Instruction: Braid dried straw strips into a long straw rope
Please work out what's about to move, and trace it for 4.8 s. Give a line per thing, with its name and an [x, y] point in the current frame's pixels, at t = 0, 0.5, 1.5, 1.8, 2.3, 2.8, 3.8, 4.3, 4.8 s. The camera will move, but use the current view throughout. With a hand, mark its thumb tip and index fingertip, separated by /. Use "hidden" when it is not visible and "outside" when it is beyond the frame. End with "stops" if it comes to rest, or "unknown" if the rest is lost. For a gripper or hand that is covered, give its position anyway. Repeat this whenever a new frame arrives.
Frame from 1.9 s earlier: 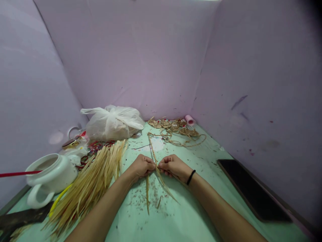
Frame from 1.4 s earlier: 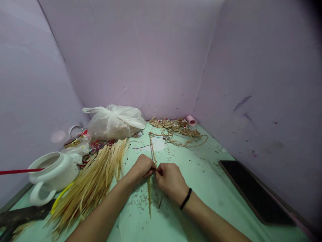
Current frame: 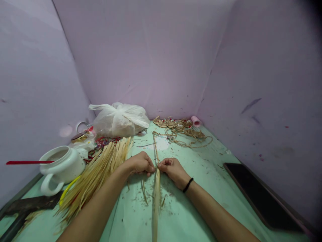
dried straw strip: hidden hidden [127, 187] [126, 189] [133, 184] [133, 197] [164, 202] [169, 204] [179, 191]
left hand: [154, 170]/[153, 173] [137, 155]/[137, 157] [132, 169]/[129, 171] [142, 173]/[144, 173] [152, 172]/[153, 173] [153, 170]/[153, 169] [160, 169]/[157, 171] [164, 170]/[160, 170] [160, 169]/[157, 171]

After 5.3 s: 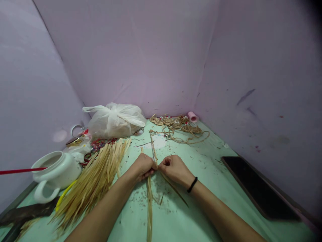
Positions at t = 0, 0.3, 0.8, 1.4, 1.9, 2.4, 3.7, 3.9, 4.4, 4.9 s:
left hand: [157, 169]/[154, 171] [154, 169]/[152, 171] [153, 167]/[152, 169] [151, 170]/[152, 173] [148, 170]/[148, 174] [159, 178]/[158, 175] [155, 170]/[153, 172] [155, 169]/[153, 170] [153, 171]/[153, 171] [137, 154]/[138, 153]
right hand: [161, 167]/[161, 172] [158, 174]/[156, 178] [157, 161]/[156, 166] [156, 170]/[156, 171] [154, 168]/[158, 170] [157, 169]/[157, 168] [157, 179]/[156, 186] [157, 169]/[159, 174] [155, 169]/[159, 173] [155, 167]/[156, 169]

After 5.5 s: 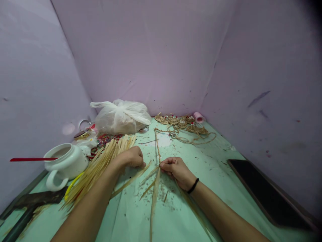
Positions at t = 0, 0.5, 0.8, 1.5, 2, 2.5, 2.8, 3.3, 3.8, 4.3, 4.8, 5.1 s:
dried straw strip: [129, 182] [133, 179] [137, 178] [136, 187] [136, 186] [133, 192] [139, 190] [138, 188] [154, 201] [178, 204] [199, 196] [199, 198]
left hand: [143, 164]/[142, 164] [147, 165]/[149, 166] [154, 167]/[155, 169] [153, 167]/[154, 168] [151, 170]/[151, 170] [151, 166]/[152, 167] [153, 168]/[155, 172] [155, 169]/[153, 172] [164, 168]/[158, 168] [168, 166]/[159, 168] [165, 167]/[159, 168] [164, 166]/[159, 168]

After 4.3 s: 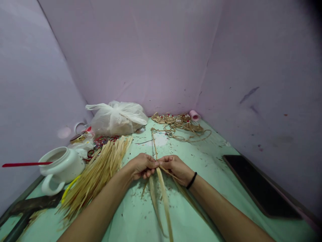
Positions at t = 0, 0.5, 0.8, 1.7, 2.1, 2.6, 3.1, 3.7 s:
dried straw strip: [165, 200] [186, 193] [187, 196] hidden hidden hidden hidden hidden
left hand: [163, 164]/[155, 167] [160, 166]/[154, 167] [160, 165]/[155, 167] [157, 168]/[155, 168] [157, 169]/[156, 171] [154, 171]/[154, 174] [160, 185]/[162, 183] [156, 170]/[156, 172]
right hand: [156, 164]/[156, 167] [158, 168]/[159, 167] [159, 167]/[160, 165] [160, 174]/[158, 179] [160, 160]/[160, 162] [157, 167]/[159, 171] [155, 168]/[157, 170] [156, 166]/[158, 169]

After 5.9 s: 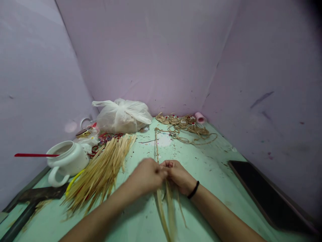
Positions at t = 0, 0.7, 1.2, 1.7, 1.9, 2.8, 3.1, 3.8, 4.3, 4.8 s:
braided straw rope: [157, 151] [157, 152] [157, 151] [155, 148] [155, 148] [160, 153] [160, 154] [160, 153] [161, 152] [167, 149]
left hand: [163, 174]/[159, 181] [157, 175]/[156, 176] [159, 175]/[158, 176] [156, 178]/[160, 181] [157, 180]/[162, 181] [161, 177]/[164, 178] [159, 178]/[163, 178] [159, 176]/[163, 176] [159, 173]/[164, 173] [165, 189]/[167, 189]
right hand: [158, 170]/[161, 172] [163, 173]/[163, 177] [162, 179]/[163, 184] [162, 159]/[168, 167] [164, 156]/[169, 164] [154, 129]/[157, 132] [154, 130]/[158, 133] [154, 129]/[158, 131] [153, 128]/[155, 128] [162, 128]/[164, 127]

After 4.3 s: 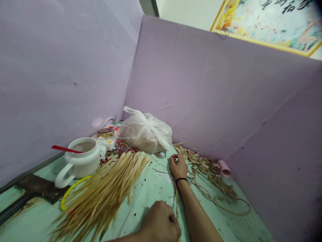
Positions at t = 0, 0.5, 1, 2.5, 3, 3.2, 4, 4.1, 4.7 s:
braided straw rope: [176, 194] [186, 195] [201, 199] [178, 166] [175, 164] [175, 164] [180, 167] [180, 167] [176, 164]
left hand: [172, 230]/[177, 231] outside outside [172, 163]/[171, 165] [171, 162]/[171, 164] [170, 162]/[170, 165] [178, 171]/[178, 173] [178, 171]/[178, 173] [175, 164]/[175, 168]
right hand: [172, 157]/[173, 158] [183, 162]/[185, 162] [208, 164]/[211, 164] [183, 168]/[182, 163] [177, 165]/[177, 164] [177, 165]/[175, 165] [182, 168]/[181, 167] [182, 168]/[180, 166] [178, 164]/[179, 163]

